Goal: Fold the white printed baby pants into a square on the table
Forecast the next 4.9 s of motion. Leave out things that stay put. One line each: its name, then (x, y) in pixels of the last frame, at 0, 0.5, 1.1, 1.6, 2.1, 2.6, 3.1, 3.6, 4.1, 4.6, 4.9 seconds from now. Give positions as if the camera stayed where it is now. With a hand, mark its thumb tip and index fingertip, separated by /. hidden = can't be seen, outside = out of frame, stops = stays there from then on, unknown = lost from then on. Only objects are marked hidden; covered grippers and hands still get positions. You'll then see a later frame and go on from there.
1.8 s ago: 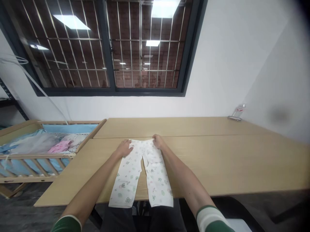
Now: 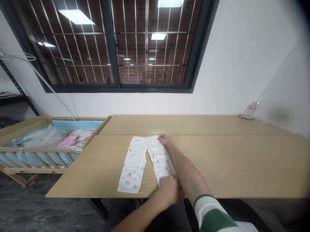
white printed baby pants: (147, 159) (139, 161) (135, 164) (133, 164) (133, 162) (134, 163) (134, 163) (134, 163) (135, 165) (139, 160) (140, 154)
left hand: (182, 188)/(182, 190) (151, 176)/(149, 188) (126, 182)/(121, 194) (118, 185)/(116, 195) (133, 197)/(131, 182) (131, 201)/(136, 185) (132, 202)/(136, 185) (128, 197)/(130, 184) (117, 197)/(128, 193) (129, 169)/(132, 167) (133, 140)/(135, 142)
right hand: (158, 139)/(159, 139) (146, 132)/(148, 130) (134, 136)/(133, 134) (132, 138)/(132, 136) (121, 170)/(116, 161) (128, 163)/(124, 155) (133, 144)/(131, 139) (135, 155)/(132, 150) (141, 198)/(135, 194) (148, 167)/(144, 166) (145, 141)/(144, 142)

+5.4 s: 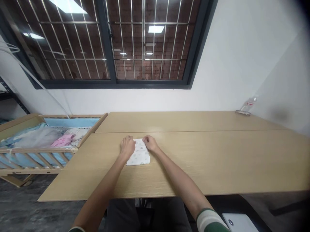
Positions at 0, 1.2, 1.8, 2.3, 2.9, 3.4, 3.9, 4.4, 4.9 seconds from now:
left hand: (136, 142)/(133, 140) (143, 172)/(136, 161) (134, 168)/(135, 163) (130, 162)/(132, 162) (131, 146)/(132, 147) (133, 143)/(132, 141) (143, 150)/(139, 142) (140, 155)/(135, 144) (135, 152)/(137, 145)
right hand: (145, 139)/(144, 139) (133, 148)/(131, 140) (144, 153)/(142, 151) (147, 167)/(142, 157) (145, 150)/(146, 148) (146, 144)/(148, 142) (140, 153)/(139, 143) (144, 154)/(147, 143) (148, 153)/(143, 145)

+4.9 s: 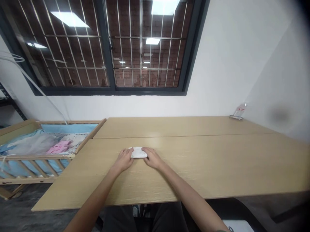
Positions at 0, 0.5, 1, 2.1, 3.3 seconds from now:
white printed baby pants: (139, 153) (140, 145) (141, 154) stops
left hand: (133, 157)/(135, 150) (134, 150)/(133, 145) (137, 158)/(135, 156) (147, 169)/(144, 161) (135, 154)/(130, 156)
right hand: (146, 157)/(141, 149) (146, 139)/(146, 134) (142, 146)/(144, 142) (138, 157)/(134, 152) (146, 140)/(145, 140)

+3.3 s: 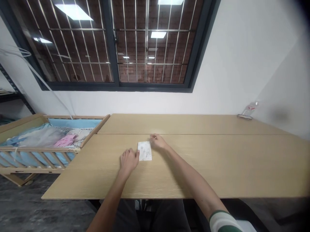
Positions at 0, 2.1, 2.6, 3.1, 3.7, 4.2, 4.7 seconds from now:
white printed baby pants: (144, 151) hidden hidden (117, 189) (145, 170) (146, 169) (146, 162)

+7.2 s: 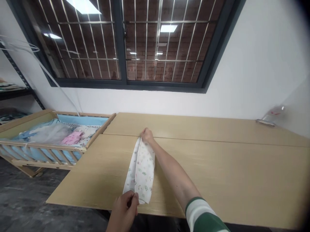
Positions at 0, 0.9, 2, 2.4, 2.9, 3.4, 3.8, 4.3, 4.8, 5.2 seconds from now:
white printed baby pants: (142, 169) (140, 168) (139, 169) (140, 168) (142, 170) (149, 180) (149, 165) (147, 159) stops
left hand: (138, 192)/(136, 207) (138, 205)/(136, 190) (141, 211)/(140, 195) (137, 209)/(138, 195) (129, 210)/(134, 202) (133, 212)/(142, 209) (139, 157)/(139, 157) (140, 143)/(139, 143) (157, 184)/(152, 173) (156, 186)/(152, 177)
right hand: (143, 135)/(143, 133) (122, 172)/(118, 161) (138, 145)/(136, 139) (139, 150)/(136, 143) (150, 219)/(144, 194) (165, 219)/(155, 209) (159, 159)/(156, 156) (153, 145)/(151, 145) (140, 165)/(133, 156) (138, 183)/(130, 170)

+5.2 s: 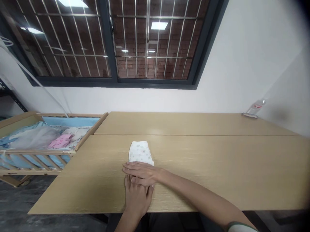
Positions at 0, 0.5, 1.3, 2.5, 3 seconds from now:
white printed baby pants: (140, 156) (140, 157) (140, 152) (144, 151) (144, 151)
left hand: (150, 183)/(146, 174) (150, 183)/(147, 168) (132, 165)/(136, 163) (135, 146)/(135, 146) (147, 155)/(145, 144)
right hand: (131, 181)/(122, 169) (134, 157)/(129, 149) (145, 160)/(143, 154) (151, 144)/(151, 144) (142, 157)/(140, 145)

